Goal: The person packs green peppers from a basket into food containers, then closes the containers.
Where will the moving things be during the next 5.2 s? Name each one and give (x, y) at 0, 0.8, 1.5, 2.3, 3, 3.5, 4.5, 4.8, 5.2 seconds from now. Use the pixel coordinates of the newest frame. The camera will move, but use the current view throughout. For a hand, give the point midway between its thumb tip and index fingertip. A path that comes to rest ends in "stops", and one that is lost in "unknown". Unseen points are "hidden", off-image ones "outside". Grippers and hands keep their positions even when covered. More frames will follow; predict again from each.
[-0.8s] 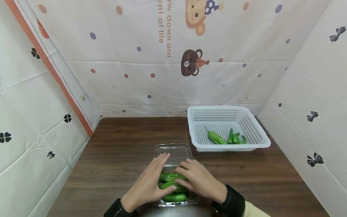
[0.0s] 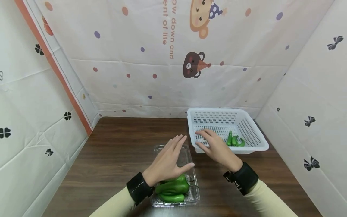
pair of slim green peppers: (232, 139) (232, 139) (232, 139) (226, 140) (222, 138) (221, 136) (219, 132) (219, 129) (220, 126)
left hand: (191, 151) (199, 141) (201, 138) (203, 138) (198, 140) (198, 140) unknown
right hand: (197, 140) (220, 125) (230, 141) (229, 142) (227, 142) (226, 141) (225, 135) (224, 133) (223, 129)

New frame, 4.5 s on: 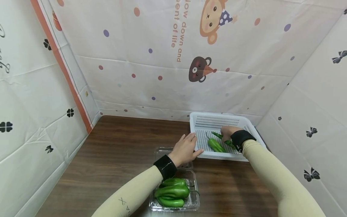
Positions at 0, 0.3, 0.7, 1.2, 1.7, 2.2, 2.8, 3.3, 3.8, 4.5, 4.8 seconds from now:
pair of slim green peppers: (222, 137) (222, 135) (223, 132) (223, 130) (224, 136) (224, 138) (219, 132) (212, 133) (202, 142) (191, 156) (187, 160)
right hand: (227, 140) (226, 138) (226, 135) (224, 130) (226, 135) (227, 138) (220, 134) (213, 134) (202, 142) (193, 157) (190, 163)

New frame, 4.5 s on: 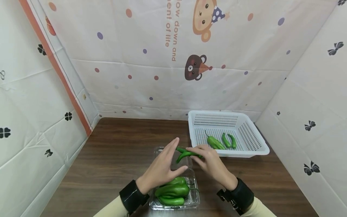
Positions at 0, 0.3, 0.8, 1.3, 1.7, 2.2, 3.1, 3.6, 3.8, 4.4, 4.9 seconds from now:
pair of slim green peppers: (188, 154) (185, 159) (179, 164) (177, 166) (175, 167) (170, 173) (169, 176) (169, 175) (169, 176) (175, 177) (175, 177)
left hand: (184, 154) (176, 160) (169, 172) (166, 174) (166, 178) (166, 182) (166, 184) (166, 183) (167, 181) (183, 160) (195, 146)
right hand: (191, 156) (188, 161) (185, 166) (181, 167) (178, 170) (172, 174) (175, 178) (175, 178) (175, 177) (186, 147) (199, 129)

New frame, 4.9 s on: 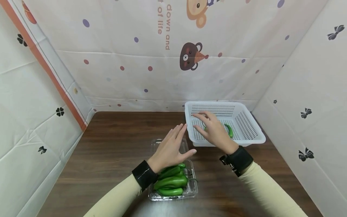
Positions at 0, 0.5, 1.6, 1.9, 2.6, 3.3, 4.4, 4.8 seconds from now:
pair of curved green peppers: (228, 131) (228, 131) (228, 131) (224, 133) (222, 132) (222, 124) stops
left hand: (192, 139) (199, 136) (200, 134) (198, 134) stops
right hand: (195, 121) (213, 112) (223, 128) (226, 131) (225, 134) (225, 128) stops

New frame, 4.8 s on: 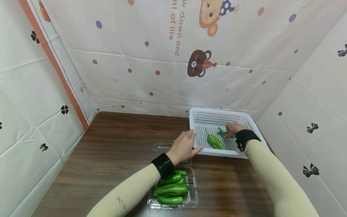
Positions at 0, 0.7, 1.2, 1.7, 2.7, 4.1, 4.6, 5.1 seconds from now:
pair of curved green peppers: (226, 133) (225, 128) (222, 124) (215, 126) (199, 143) (182, 157) (176, 164) (169, 171)
left hand: (200, 141) (201, 140) (200, 138) (198, 139) (183, 158) unknown
right hand: (229, 137) (228, 132) (224, 127) (215, 129) (198, 145) (182, 160) (176, 166) (171, 173)

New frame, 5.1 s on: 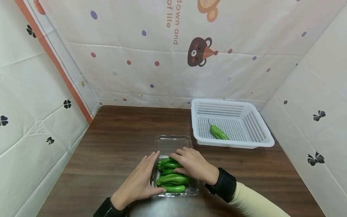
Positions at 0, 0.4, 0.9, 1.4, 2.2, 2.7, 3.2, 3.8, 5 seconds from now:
pair of curved green peppers: (170, 164) (169, 166) (167, 166) (166, 165) (164, 167) stops
right hand: (172, 166) (171, 168) (170, 169) (169, 169) (168, 171) (167, 172) (167, 172) (167, 165) (208, 118)

